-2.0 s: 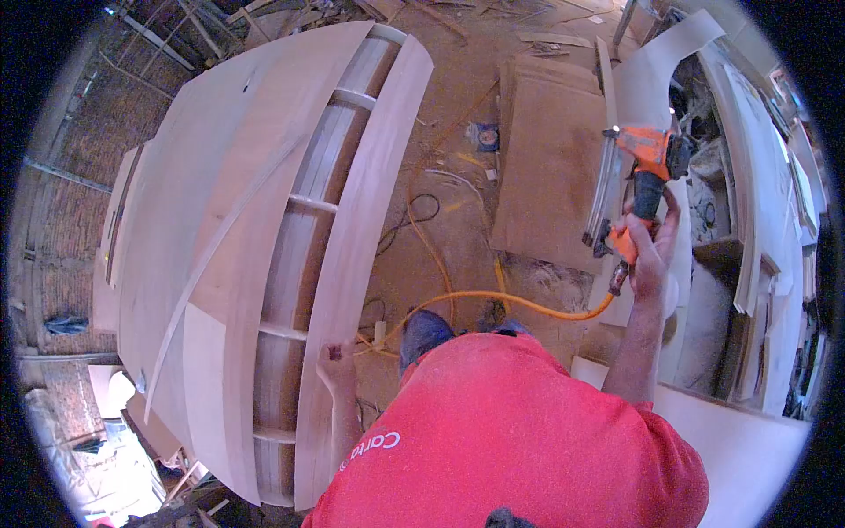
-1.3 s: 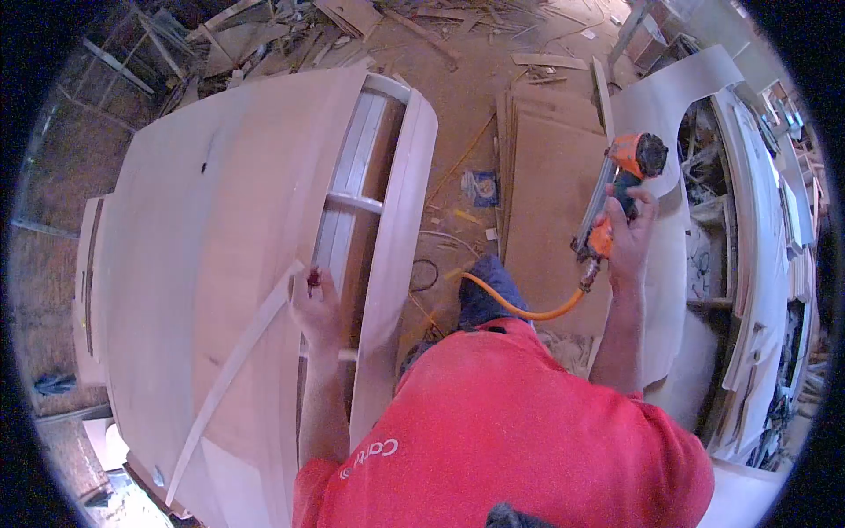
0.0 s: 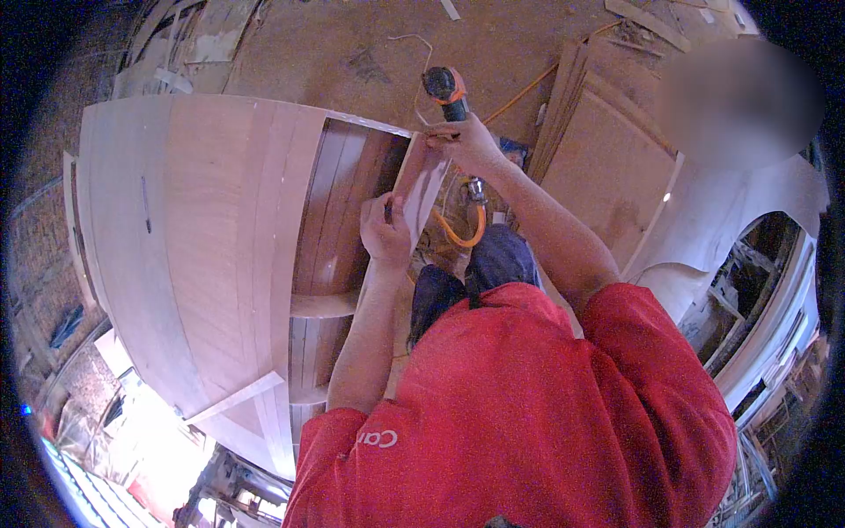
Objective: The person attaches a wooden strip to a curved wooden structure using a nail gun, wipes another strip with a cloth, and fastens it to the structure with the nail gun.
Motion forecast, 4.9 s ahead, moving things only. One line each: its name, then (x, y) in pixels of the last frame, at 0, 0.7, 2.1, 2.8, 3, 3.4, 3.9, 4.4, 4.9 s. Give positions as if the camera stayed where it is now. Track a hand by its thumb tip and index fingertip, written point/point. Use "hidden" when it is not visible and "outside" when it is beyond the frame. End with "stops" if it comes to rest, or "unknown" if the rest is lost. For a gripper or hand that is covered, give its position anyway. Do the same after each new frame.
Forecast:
orange pneumatic nail gun: (452, 106) (455, 107) (574, 132) (478, 166) (475, 166) (473, 167) (476, 166) (469, 162) (467, 162)
long wide plywood strip: (403, 244) (408, 240) (394, 296) (398, 286) stops
right hand: (430, 143)/(430, 133) (430, 146)/(430, 139) (547, 141)/(562, 131) (474, 188)/(477, 172) (473, 189)/(476, 172) (470, 190)/(473, 172) (469, 189)/(472, 171) (462, 187)/(464, 170) (464, 189)/(465, 168)

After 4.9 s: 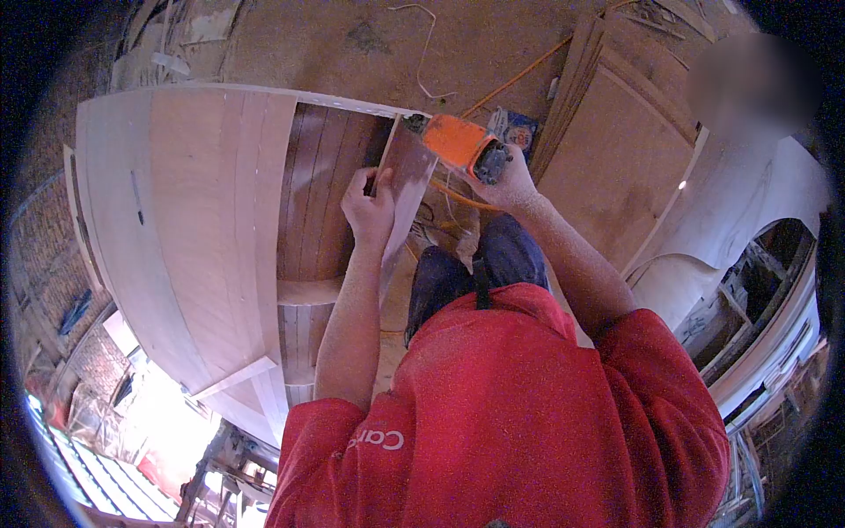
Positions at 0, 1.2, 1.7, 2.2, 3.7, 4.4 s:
orange pneumatic nail gun: (461, 144) (481, 146) (526, 243) (461, 326) (384, 328) (385, 321)
long wide plywood strip: (389, 267) (389, 249) (331, 384) (335, 369) stops
left hand: (387, 171)/(380, 173) (375, 191)/(360, 190) (339, 326)/(327, 325) (353, 319)/(344, 317) stops
right hand: (456, 174)/(458, 150) (465, 178)/(470, 153) (502, 254)/(516, 238) (451, 336)/(450, 325) (391, 347)/(389, 325) (394, 338)/(389, 317)

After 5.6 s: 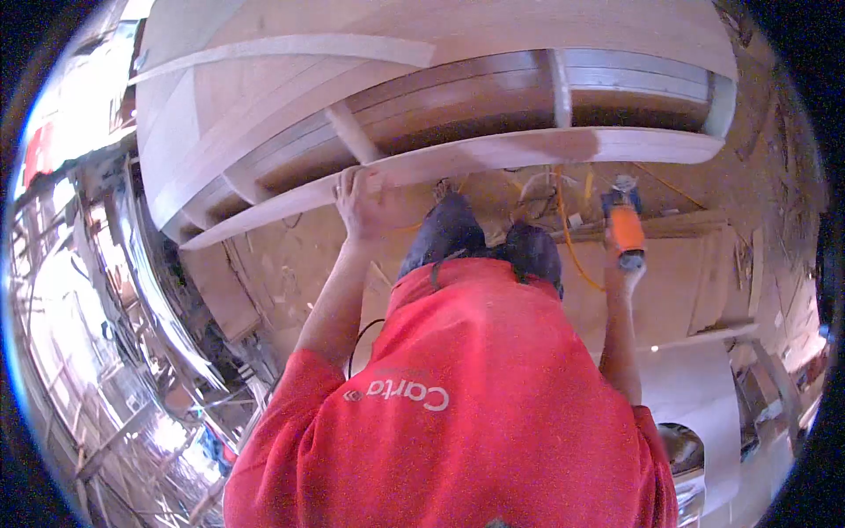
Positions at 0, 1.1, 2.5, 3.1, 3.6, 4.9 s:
orange pneumatic nail gun: (625, 227) (500, 311) (372, 217) (372, 219) (380, 222) (381, 215)
long wide plywood strip: (403, 169) (358, 183) (334, 201) stops
left hand: (391, 180)/(378, 171) (357, 183)/(348, 166) (358, 182)/(349, 179) stops
right hand: (616, 238)/(621, 235) (484, 305)/(500, 306) (360, 227)/(377, 216) (361, 230)/(377, 219) (368, 236)/(383, 226) (361, 232)/(395, 220)

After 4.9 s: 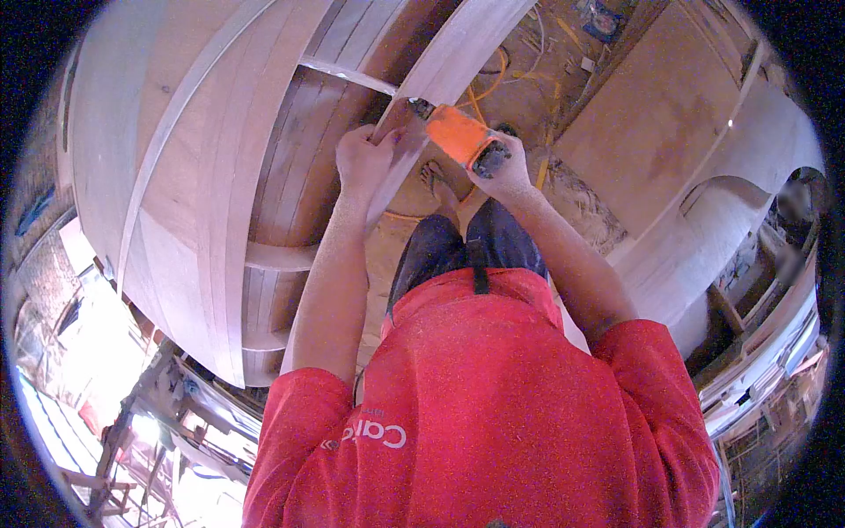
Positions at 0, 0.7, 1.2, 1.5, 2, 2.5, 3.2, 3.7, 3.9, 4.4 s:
orange pneumatic nail gun: (459, 136) (553, 191) (541, 260) (551, 285) (455, 291) (347, 303) (349, 298) (361, 302) stops
long wide plywood strip: (389, 174) (337, 234) (348, 233) (354, 227) stops
left hand: (395, 132)/(389, 139) (308, 261)/(304, 262) (316, 292)/(302, 286) (325, 283)/(313, 279) stops
right hand: (455, 172)/(478, 129) (527, 201)/(539, 188) (521, 265)/(531, 248) (536, 288)/(549, 282) (448, 303)/(453, 290) (352, 318)/(352, 298) (352, 311)/(353, 290) (364, 316)/(365, 299) stops

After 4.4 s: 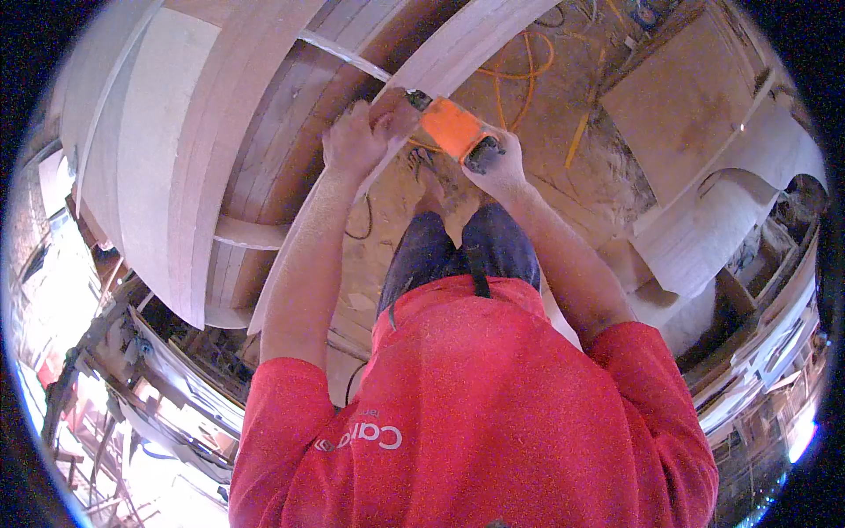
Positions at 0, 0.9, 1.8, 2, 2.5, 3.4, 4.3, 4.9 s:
orange pneumatic nail gun: (456, 129) (544, 178) (484, 280) (461, 279) (333, 286) (317, 288) stops
long wide plywood strip: (467, 36) (448, 46) (388, 130) (365, 152) (347, 175) (347, 182) stops
left hand: (386, 118)/(367, 117) (365, 174)/(343, 164) (290, 270)/(277, 263) stops
right hand: (454, 153)/(458, 127) (530, 192)/(539, 184) (471, 287)/(483, 276) (447, 289)/(460, 277) (333, 302)/(337, 283) (316, 301)/(318, 281) (322, 301)/(323, 284) (328, 290)/(323, 275)

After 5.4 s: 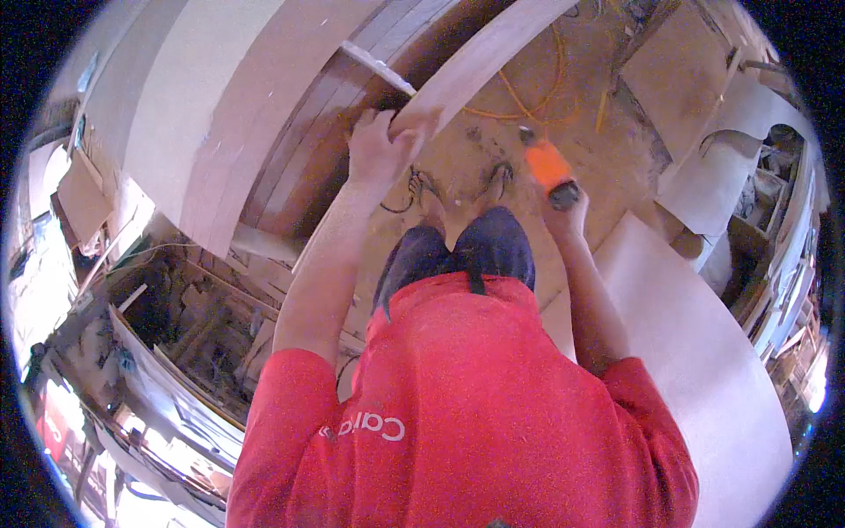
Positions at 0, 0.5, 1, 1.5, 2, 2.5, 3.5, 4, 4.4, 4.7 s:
orange pneumatic nail gun: (549, 166) (561, 228) (511, 290) (450, 284) (384, 291) (330, 300) (331, 297) (342, 296) stops
long wide plywood strip: (522, 21) (495, 45) (464, 74) (402, 140) (383, 161) (381, 165) stops
left hand: (411, 130)/(394, 115) (286, 290)/(282, 290) (292, 291)/(282, 284) (303, 281)/(296, 274) stops
right hand: (533, 184)/(540, 176) (549, 239)/(562, 227) (499, 299)/(511, 289) (438, 298)/(448, 286) (379, 315)/(388, 300) (329, 319)/(332, 295) (334, 314)/(336, 295) (344, 316)/(348, 296) stops

